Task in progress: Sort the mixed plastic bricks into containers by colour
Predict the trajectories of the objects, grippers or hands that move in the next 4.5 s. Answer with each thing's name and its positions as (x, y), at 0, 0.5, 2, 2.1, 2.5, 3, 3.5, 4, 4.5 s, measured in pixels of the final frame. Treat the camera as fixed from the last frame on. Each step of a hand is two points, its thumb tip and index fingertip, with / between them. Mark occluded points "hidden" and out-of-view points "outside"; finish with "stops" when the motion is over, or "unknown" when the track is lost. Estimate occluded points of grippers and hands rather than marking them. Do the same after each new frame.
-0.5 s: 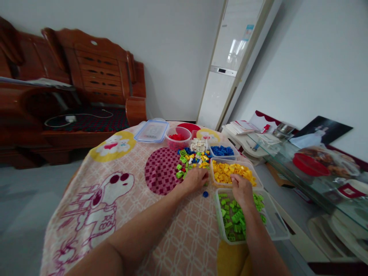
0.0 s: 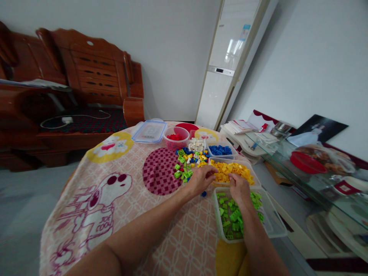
clear plastic container of green bricks: (246, 214) (246, 214) (231, 209) (231, 209) (233, 209) (235, 209) (237, 209) stops
left hand: (213, 178)/(218, 174) (204, 171)/(211, 167) (187, 180)/(191, 170) (186, 179)/(190, 170) (182, 177)/(186, 171) (177, 181)/(184, 172) (178, 179)/(183, 172) (180, 179)/(183, 176) (193, 188)/(195, 181)
right hand: (232, 178)/(226, 176) (234, 176)/(229, 172) (259, 202)/(255, 208) unknown

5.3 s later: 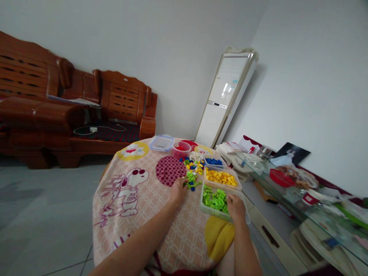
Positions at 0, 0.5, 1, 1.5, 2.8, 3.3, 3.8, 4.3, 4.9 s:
left hand: (185, 186)/(189, 182) (186, 185)/(189, 182) (185, 185)/(189, 182) (186, 184)/(190, 182) (185, 179)/(190, 176) (190, 181)/(194, 179) (197, 187)/(203, 180) (187, 177)/(191, 171) (188, 181)/(191, 180)

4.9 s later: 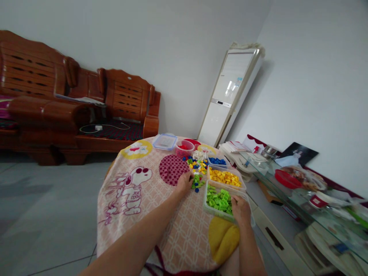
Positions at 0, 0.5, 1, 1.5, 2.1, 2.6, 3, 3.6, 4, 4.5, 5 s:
small green brick: (193, 177) (207, 189) hidden hidden hidden hidden hidden hidden hidden hidden hidden
small green brick: hidden hidden (191, 183) (190, 182) (190, 183) (206, 185) hidden hidden hidden hidden hidden
small green brick: hidden hidden hidden hidden hidden hidden hidden (192, 185) (193, 184) (209, 192) hidden
left hand: (191, 180)/(194, 179) (206, 192)/(210, 191) (187, 181)/(190, 176) (187, 183)/(190, 182) (188, 182)/(188, 184) (205, 190)/(208, 188) (195, 185)/(200, 180) (190, 187)/(194, 186) (192, 187)/(194, 186) (207, 194)/(210, 191) (198, 189)/(201, 183)

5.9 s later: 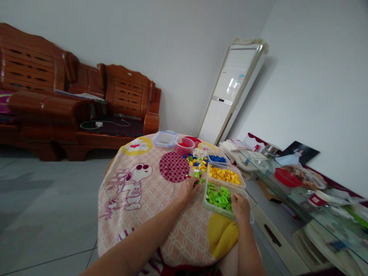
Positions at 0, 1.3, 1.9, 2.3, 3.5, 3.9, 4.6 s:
small green brick: hidden hidden hidden hidden (202, 181) (212, 187) hidden
left hand: (199, 185)/(201, 183) (204, 183)/(206, 175) (199, 182)/(200, 184) (200, 185)/(205, 181) (202, 184)/(205, 183) (205, 189)/(213, 186) (191, 181)/(194, 176)

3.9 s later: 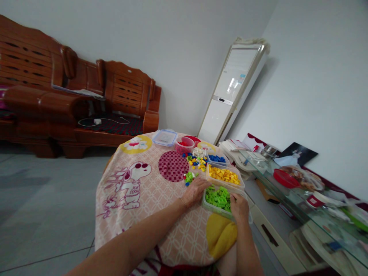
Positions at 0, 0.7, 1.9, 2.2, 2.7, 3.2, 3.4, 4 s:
left hand: (204, 189)/(212, 186) (190, 180)/(193, 175) (191, 178)/(192, 176) (192, 177)/(193, 176) (205, 184)/(208, 181) (188, 175)/(192, 171) (191, 178)/(194, 174) (193, 182)/(195, 180)

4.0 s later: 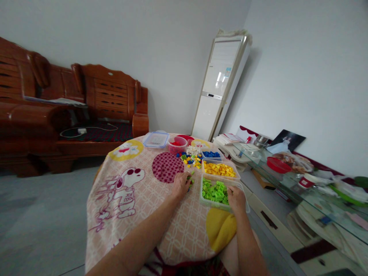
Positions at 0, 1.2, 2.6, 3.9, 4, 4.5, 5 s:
small green brick: hidden hidden hidden (198, 181) (200, 182) (206, 182) hidden
left hand: (189, 181)/(191, 178) (195, 181)/(198, 178) (198, 183)/(203, 176) (197, 183)/(200, 181) (199, 184)/(202, 181) (202, 187)/(208, 185) (190, 181)/(196, 175)

